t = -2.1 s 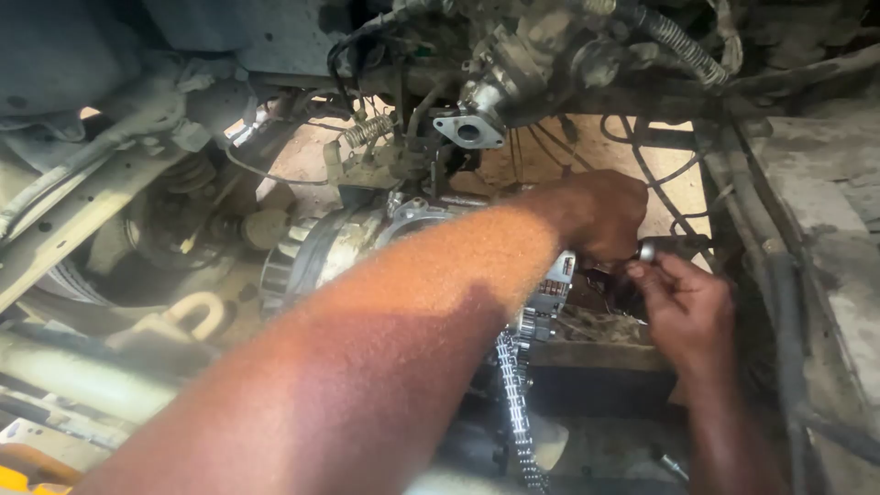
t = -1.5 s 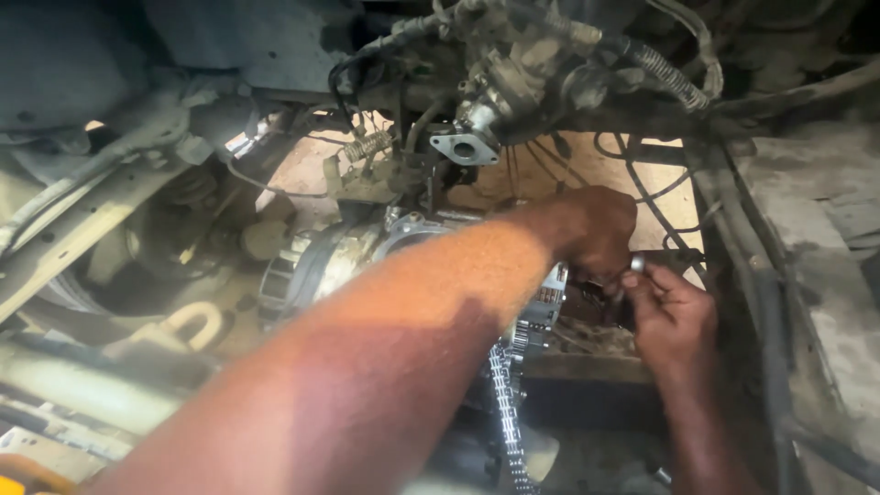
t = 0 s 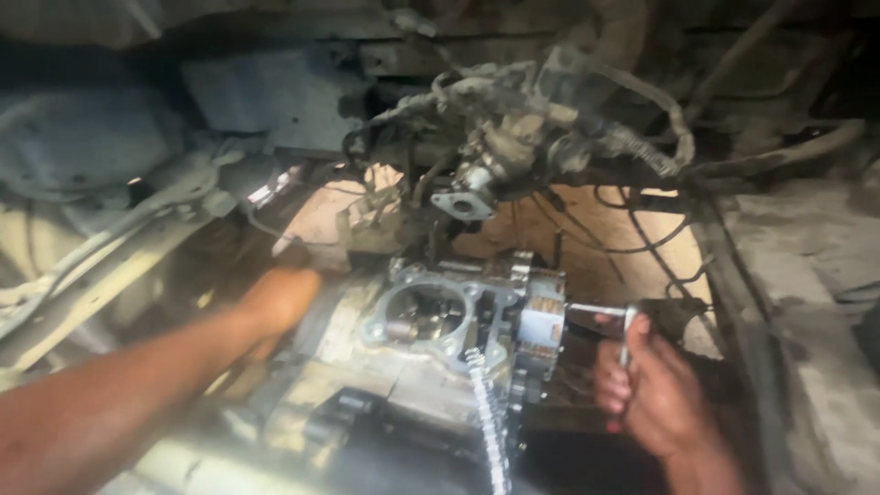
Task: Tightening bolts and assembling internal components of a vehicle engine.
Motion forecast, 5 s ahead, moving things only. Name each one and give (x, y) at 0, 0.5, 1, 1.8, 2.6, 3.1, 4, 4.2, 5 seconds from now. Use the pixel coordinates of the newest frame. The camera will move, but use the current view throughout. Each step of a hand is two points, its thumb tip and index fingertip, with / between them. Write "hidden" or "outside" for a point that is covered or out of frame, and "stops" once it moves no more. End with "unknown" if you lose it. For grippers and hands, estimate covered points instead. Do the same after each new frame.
ratchet wrench with socket extension and red-black handle: (628, 325) (624, 318) (623, 317) (626, 310) (631, 359) (637, 352) (628, 380) (626, 370) (633, 364)
left hand: (308, 285)/(299, 320) (308, 288)/(310, 302) (308, 288)/(310, 298) (305, 288)/(298, 316) (629, 354)/(626, 311) (622, 363)/(591, 340) (613, 360)/(595, 339) (607, 364)/(599, 342) (606, 371)/(599, 347)
right hand: (643, 323)/(601, 325) (623, 332)/(616, 297) (617, 326)/(615, 301) (628, 316)/(607, 303) (625, 372)/(628, 343) (635, 364)/(637, 337) (632, 378)/(617, 380) (622, 373)/(613, 375) (632, 373)/(636, 347)

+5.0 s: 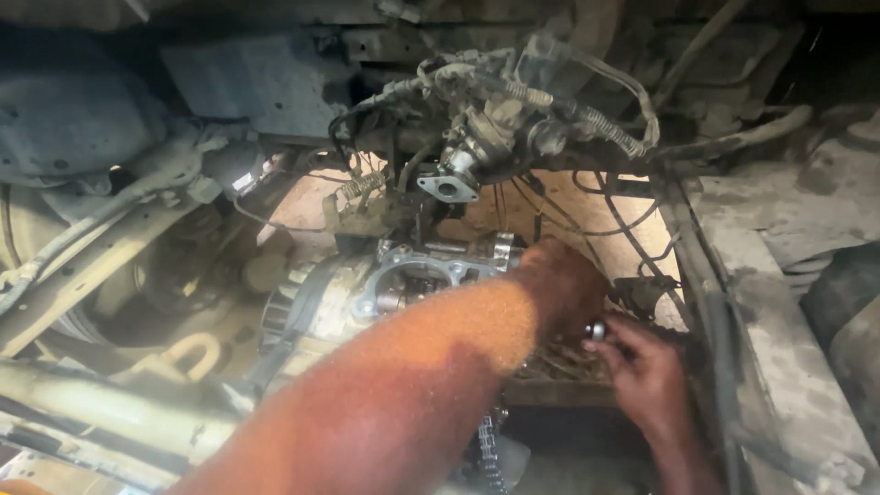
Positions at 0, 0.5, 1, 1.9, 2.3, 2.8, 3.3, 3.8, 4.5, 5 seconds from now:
ratchet wrench with socket extension and red-black handle: (597, 331) (590, 332) (591, 351) (590, 349) (588, 350) (592, 332) (590, 338) (595, 344) (591, 354) (594, 341)
right hand: (597, 341)/(602, 317) (585, 337)/(595, 318) (588, 356)/(581, 354) (594, 350)/(586, 358) (589, 349)/(583, 354) (593, 342)/(586, 338) (586, 351)/(582, 344) (594, 346)/(590, 358) (605, 348)/(589, 366) (586, 356)/(589, 333)

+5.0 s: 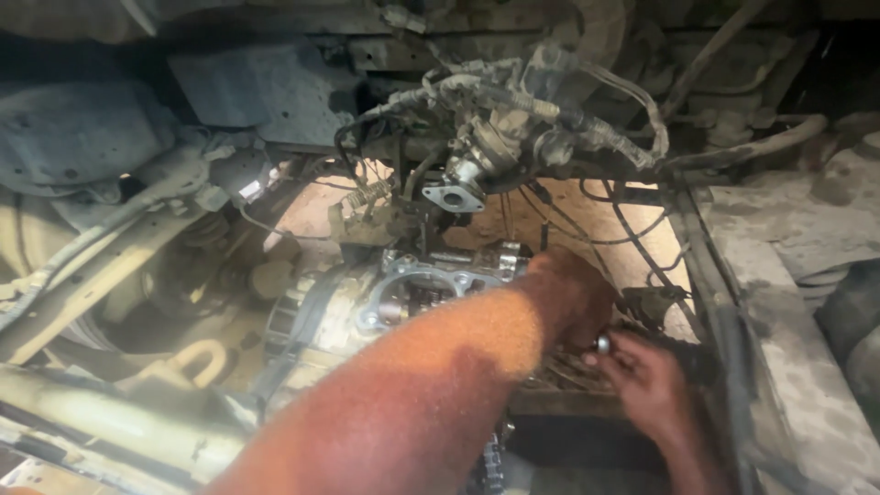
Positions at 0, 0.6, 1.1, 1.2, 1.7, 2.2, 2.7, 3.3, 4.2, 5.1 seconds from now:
ratchet wrench with socket extension and red-black handle: (602, 345) (603, 347) (593, 336) (595, 336) (590, 332) (592, 333) (594, 333) (596, 330) (621, 345) (606, 340)
left hand: (581, 347)/(576, 322) (608, 338)/(603, 310) (315, 256)/(287, 253) (309, 259)/(291, 283) (301, 265)/(296, 284) (305, 263)/(294, 286) (304, 261)/(295, 270) (301, 258)/(293, 283) (596, 329)/(613, 302) (570, 349)/(577, 323)
right hand: (594, 360)/(598, 336) (603, 357)/(604, 332) (589, 346)/(597, 311) (592, 343)/(579, 327) (596, 334)/(568, 345) (564, 309)/(568, 277) (567, 323)/(571, 317) (566, 329)/(577, 324) (598, 326)/(603, 321) (587, 351)/(602, 329)

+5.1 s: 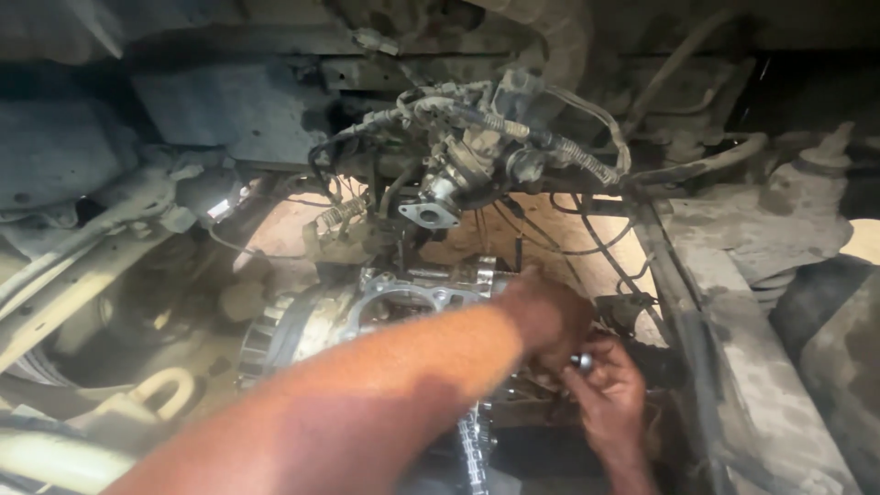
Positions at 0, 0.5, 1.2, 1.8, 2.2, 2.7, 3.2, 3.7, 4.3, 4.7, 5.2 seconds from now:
ratchet wrench with socket extension and red-black handle: (583, 362) (582, 366) (573, 384) (579, 381) (579, 379) (578, 381) (571, 395) (581, 374) (571, 392) (571, 389) (579, 373)
left hand: (549, 374)/(555, 347) (562, 371)/(585, 342) (563, 381)/(572, 361) (554, 384)/(588, 360) (551, 384)/(594, 355) (553, 375)/(578, 352) (562, 393)/(586, 369) (553, 382)/(584, 358) (556, 391)/(580, 368) (561, 393)/(604, 369) (557, 380)/(591, 354)

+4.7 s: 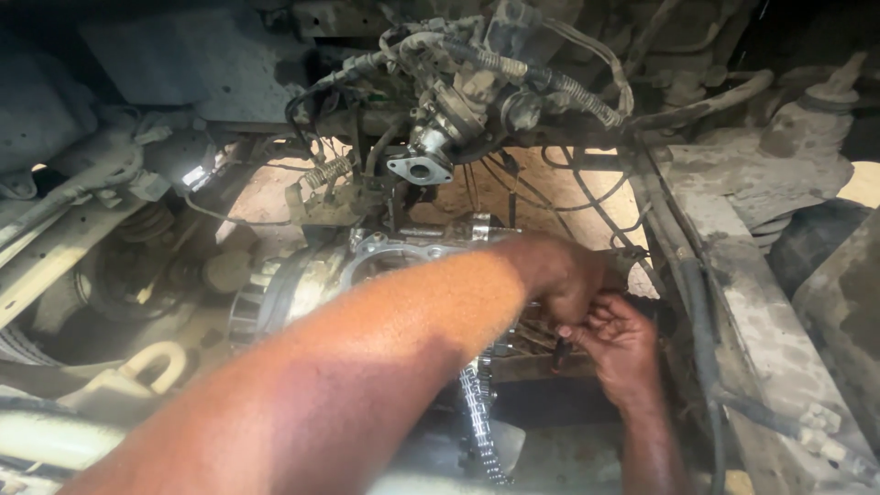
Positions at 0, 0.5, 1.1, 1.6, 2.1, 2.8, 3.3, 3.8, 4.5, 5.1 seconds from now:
ratchet wrench with socket extension and red-black handle: (568, 331) (576, 316) (575, 319) (584, 310) (580, 325) (576, 323) (574, 323) (573, 325) (586, 310) (577, 330)
left hand: (559, 335)/(601, 310) (555, 323)/(588, 297) (559, 317)/(600, 292) (557, 322)/(597, 297) (573, 326)/(582, 304) (572, 319)/(579, 307) (579, 323)/(580, 303) (567, 325)/(575, 311) (572, 335)/(586, 314) (572, 328)/(565, 321)
right hand: (565, 329)/(574, 301) (565, 327)/(574, 301) (561, 329)/(569, 299) (579, 310)/(588, 288) (582, 323)/(580, 305) (580, 321)/(581, 300) (578, 320)/(578, 305) (575, 323)/(581, 300) (574, 321)/(584, 298) (578, 323)/(569, 321)

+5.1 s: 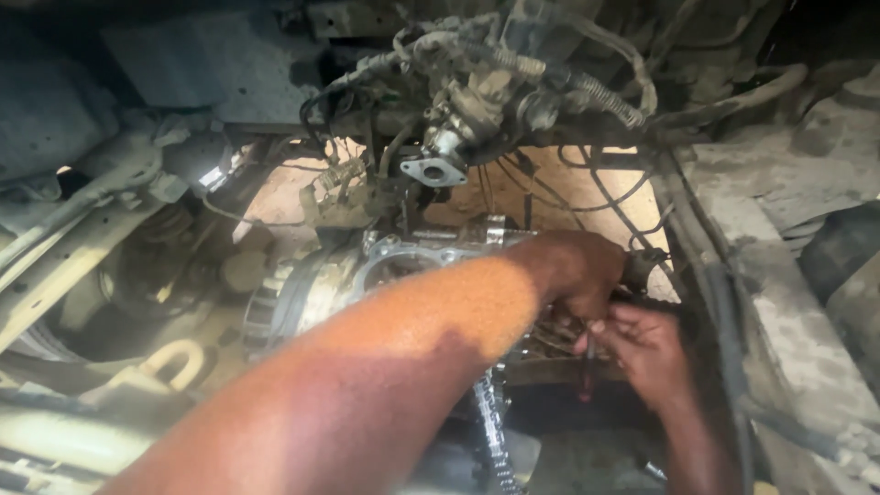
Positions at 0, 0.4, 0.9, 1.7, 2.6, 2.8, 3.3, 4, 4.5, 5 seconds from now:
ratchet wrench with socket extension and red-black handle: (594, 337) (601, 322) (605, 318) (614, 296) (589, 295) (591, 296) (598, 292) (674, 145) (581, 73) (567, 76)
left hand: (589, 335)/(582, 328) (589, 335)/(579, 319) (597, 331)/(618, 316) (604, 300)/(624, 282) (559, 293)/(571, 278) (573, 281)/(573, 269) (581, 289)/(579, 273) (616, 162)/(591, 152) (544, 90)/(533, 90) (540, 88)/(532, 89)
right hand: (595, 329)/(586, 327) (601, 331)/(602, 306) (605, 327)/(609, 304) (614, 304)/(619, 276) (587, 303)/(592, 278) (585, 305)/(590, 279) (592, 302)/(602, 279) (550, 287)/(539, 287) (539, 291)/(522, 291) (548, 289)/(533, 296)

